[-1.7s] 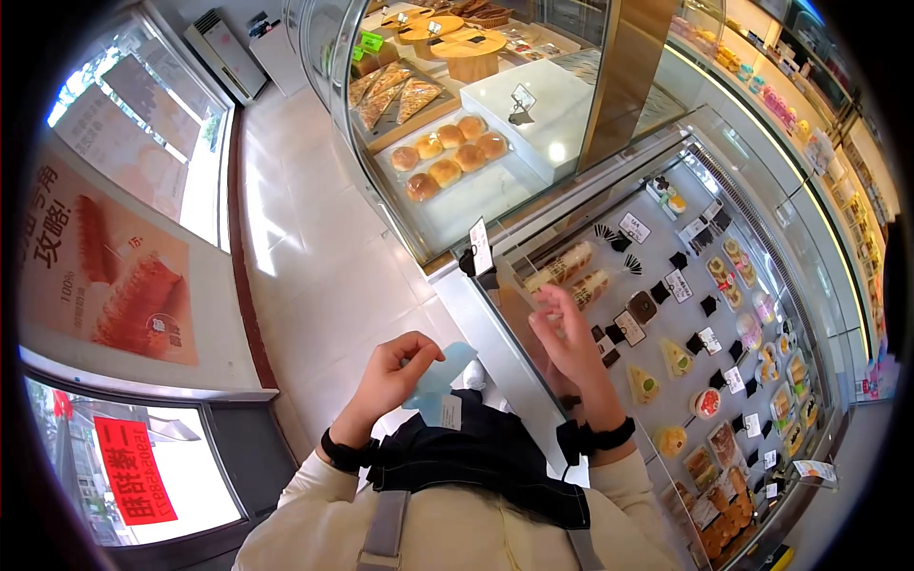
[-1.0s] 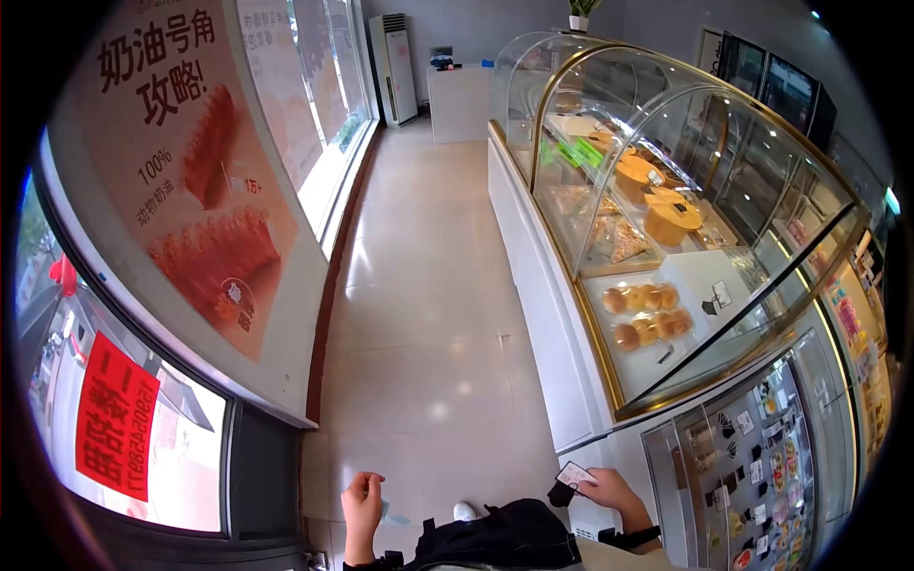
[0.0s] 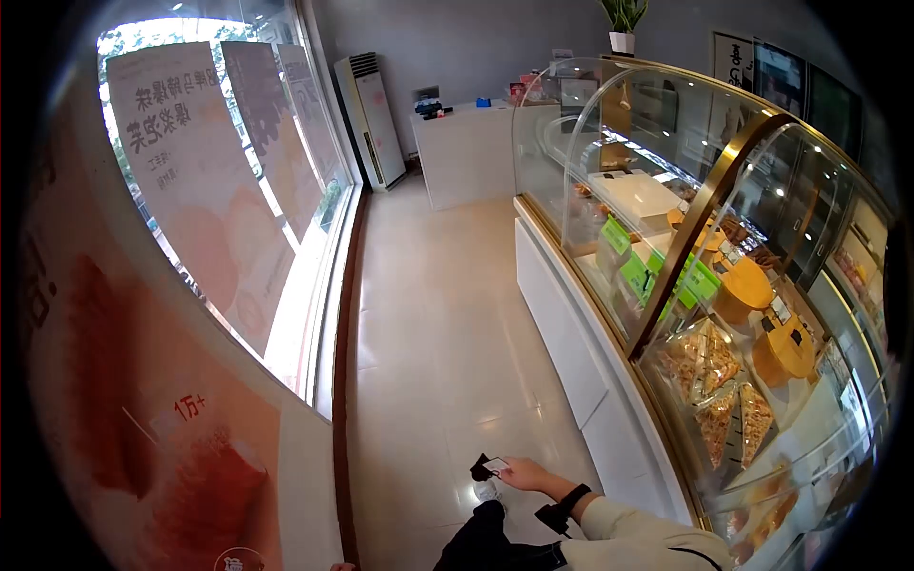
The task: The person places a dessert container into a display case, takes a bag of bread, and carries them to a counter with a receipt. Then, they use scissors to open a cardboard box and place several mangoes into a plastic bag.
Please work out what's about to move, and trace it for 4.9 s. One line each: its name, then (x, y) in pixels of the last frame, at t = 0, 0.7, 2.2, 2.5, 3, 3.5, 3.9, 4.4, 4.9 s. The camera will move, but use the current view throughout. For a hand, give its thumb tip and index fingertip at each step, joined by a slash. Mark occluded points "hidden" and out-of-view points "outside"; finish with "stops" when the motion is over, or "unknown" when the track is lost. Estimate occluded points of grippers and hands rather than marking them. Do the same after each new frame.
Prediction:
price tag on black clip stand: (488, 467) (438, 229) (505, 82) (531, 65) (552, 69) (555, 71) (555, 71) (555, 71) hidden
long light-blue label backing strip: hidden hidden (497, 89) (523, 75) (548, 79) (544, 73) (545, 73) (542, 74) (561, 63)
left hand: (349, 564)/(352, 563) (439, 237)/(434, 243) (503, 82)/(505, 85) (529, 64)/(530, 67) (550, 68)/(552, 71) (550, 63)/(550, 66) (553, 68)/(551, 70) (554, 67)/(552, 70) (557, 58)/(560, 59)
right hand: (501, 470)/(502, 463) (447, 229)/(445, 230) (545, 146)/(548, 148) (561, 149)/(564, 151) (592, 120)/(594, 121) (588, 133)/(591, 134) (587, 125)/(590, 127) (585, 126)/(588, 127) (594, 108)/(594, 108)

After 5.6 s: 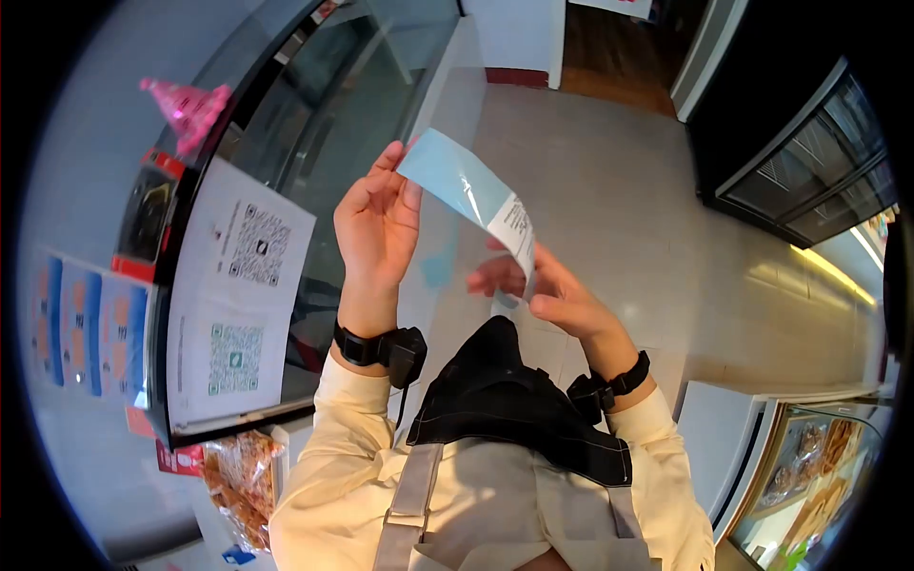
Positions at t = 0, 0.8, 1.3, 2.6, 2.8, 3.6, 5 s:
long light-blue label backing strip: (468, 188) (650, 56) (657, 2) outside outside outside outside
left hand: (375, 171)/(394, 143) (646, 47)/(647, 50) (664, 0)/(663, 3) outside outside outside outside
right hand: (529, 286)/(508, 238) (658, 58)/(655, 57) (669, 4)/(672, 5) outside outside outside outside

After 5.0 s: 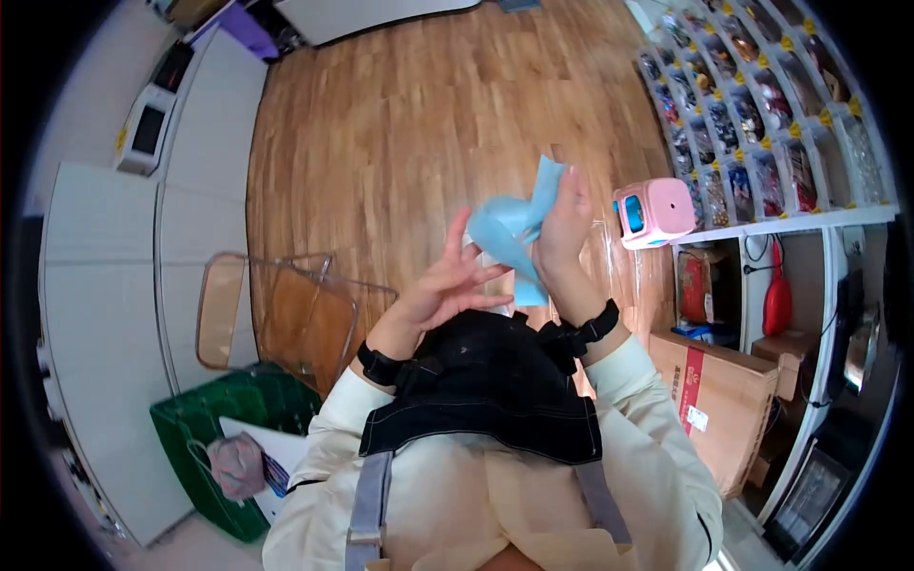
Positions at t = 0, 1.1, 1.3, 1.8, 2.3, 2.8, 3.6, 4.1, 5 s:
long light-blue label backing strip: (510, 231) (383, 363) (341, 394) (294, 506) (291, 537) (300, 547) (320, 497) (317, 488) (483, 156)
small blue-backed label piece: (321, 542) (321, 542) (321, 542) (321, 542) (321, 542) (321, 542) (320, 530) (291, 509) (426, 170)
left hand: (467, 252)/(481, 205) (381, 351)/(382, 339) (316, 398)/(325, 380) (268, 530)/(287, 507) (280, 563)/(292, 544) (309, 564)/(307, 554) (322, 530)/(324, 535) (280, 520)/(287, 512) (422, 155)/(412, 159)
right hand: (573, 165)/(553, 172) (369, 363)/(345, 331) (339, 386)/(322, 369) (272, 475)/(275, 470) (271, 511)/(273, 506) (288, 533)/(285, 527) (316, 494)/(314, 488) (315, 481)/(316, 474) (460, 135)/(444, 130)

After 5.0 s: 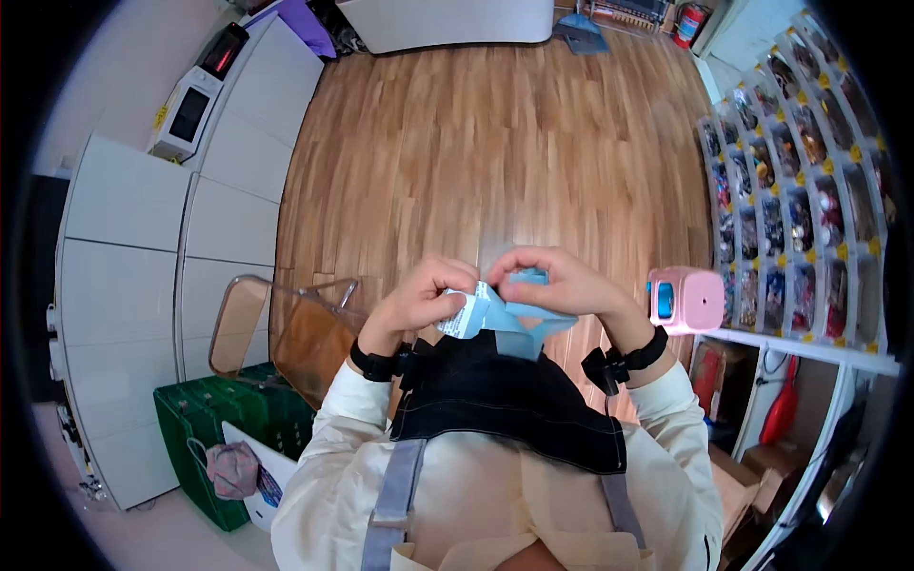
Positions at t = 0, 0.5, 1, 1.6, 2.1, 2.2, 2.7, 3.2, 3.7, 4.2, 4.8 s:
long light-blue label backing strip: (526, 320) (628, 59) outside outside outside (752, 2) (761, 35) (807, 113) hidden hidden hidden
small blue-backed label piece: (463, 313) (593, 15) outside outside outside outside (775, 17) (825, 76) (866, 161) hidden hidden
left hand: (461, 303)/(450, 302) (585, 27)/(590, 32) outside outside outside outside (776, 19)/(777, 22) (825, 76)/(827, 79) (866, 160)/(867, 165) unknown
right hand: (506, 291)/(490, 272) (620, 38)/(602, 33) outside outside outside (760, 4)/(760, 6) (762, 33)/(761, 37) (812, 117)/(809, 117) (830, 180)/(824, 177) (840, 242)/(834, 238) (852, 368)/(850, 362)

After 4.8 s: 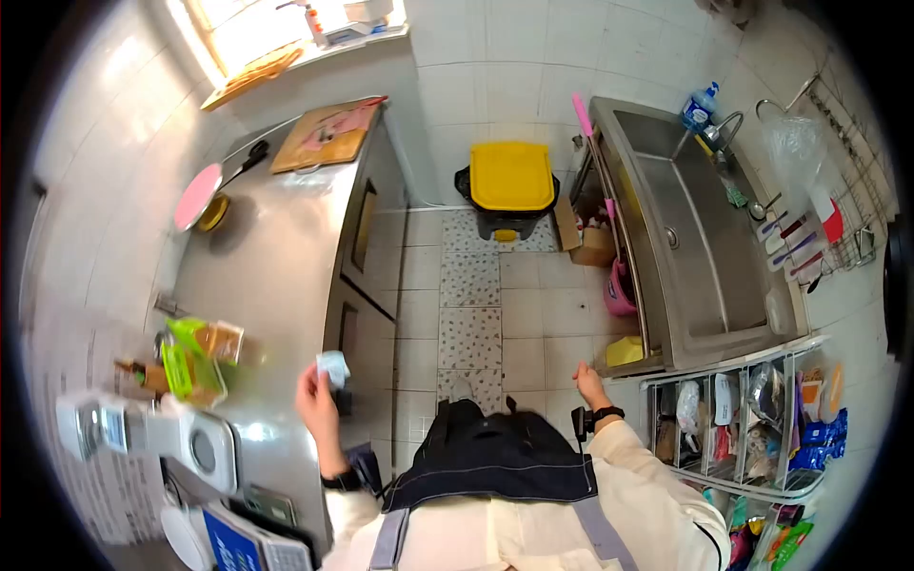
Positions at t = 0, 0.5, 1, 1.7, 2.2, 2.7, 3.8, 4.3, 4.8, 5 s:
small blue-backed label piece: (333, 368) (388, 50) (411, 15) (411, 30) (403, 25) hidden hidden hidden (412, 140) (413, 75)
left hand: (324, 371)/(320, 362) (378, 50)/(375, 48) (405, 18)/(404, 13) (397, 20)/(397, 19) (395, 21)/(393, 22) (378, 113)/(381, 109) (326, 260)/(306, 268) unknown
right hand: (582, 361)/(577, 375) (577, 275)/(575, 277) (523, 178)/(524, 182) (480, 127)/(477, 130) (405, 27)/(401, 30) (484, 122)/(481, 125) (439, 226)/(443, 225) unknown

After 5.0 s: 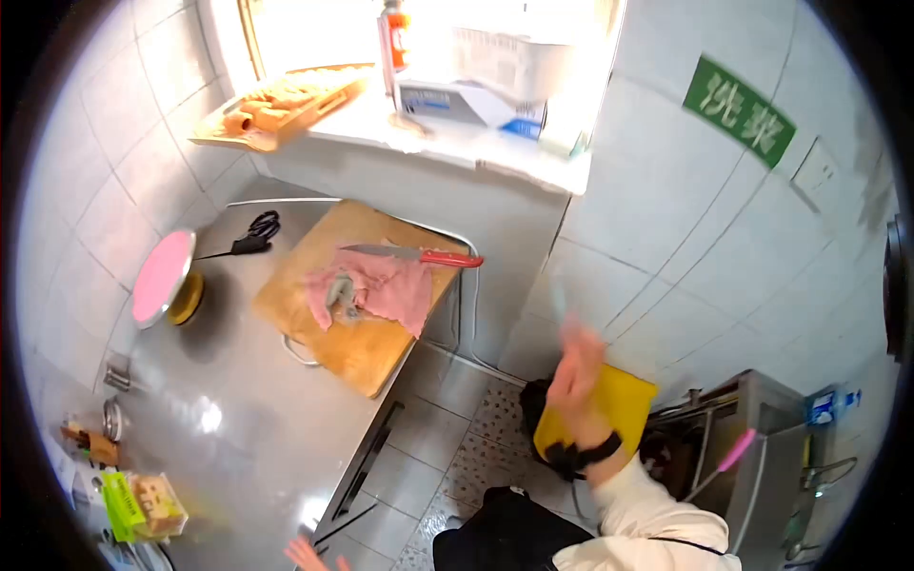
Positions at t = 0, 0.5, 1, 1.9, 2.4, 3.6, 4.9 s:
left hand: (340, 559)/(303, 543) outside unknown
right hand: (564, 350)/(563, 323) (560, 124)/(566, 116) (329, 163)/(365, 90) unknown

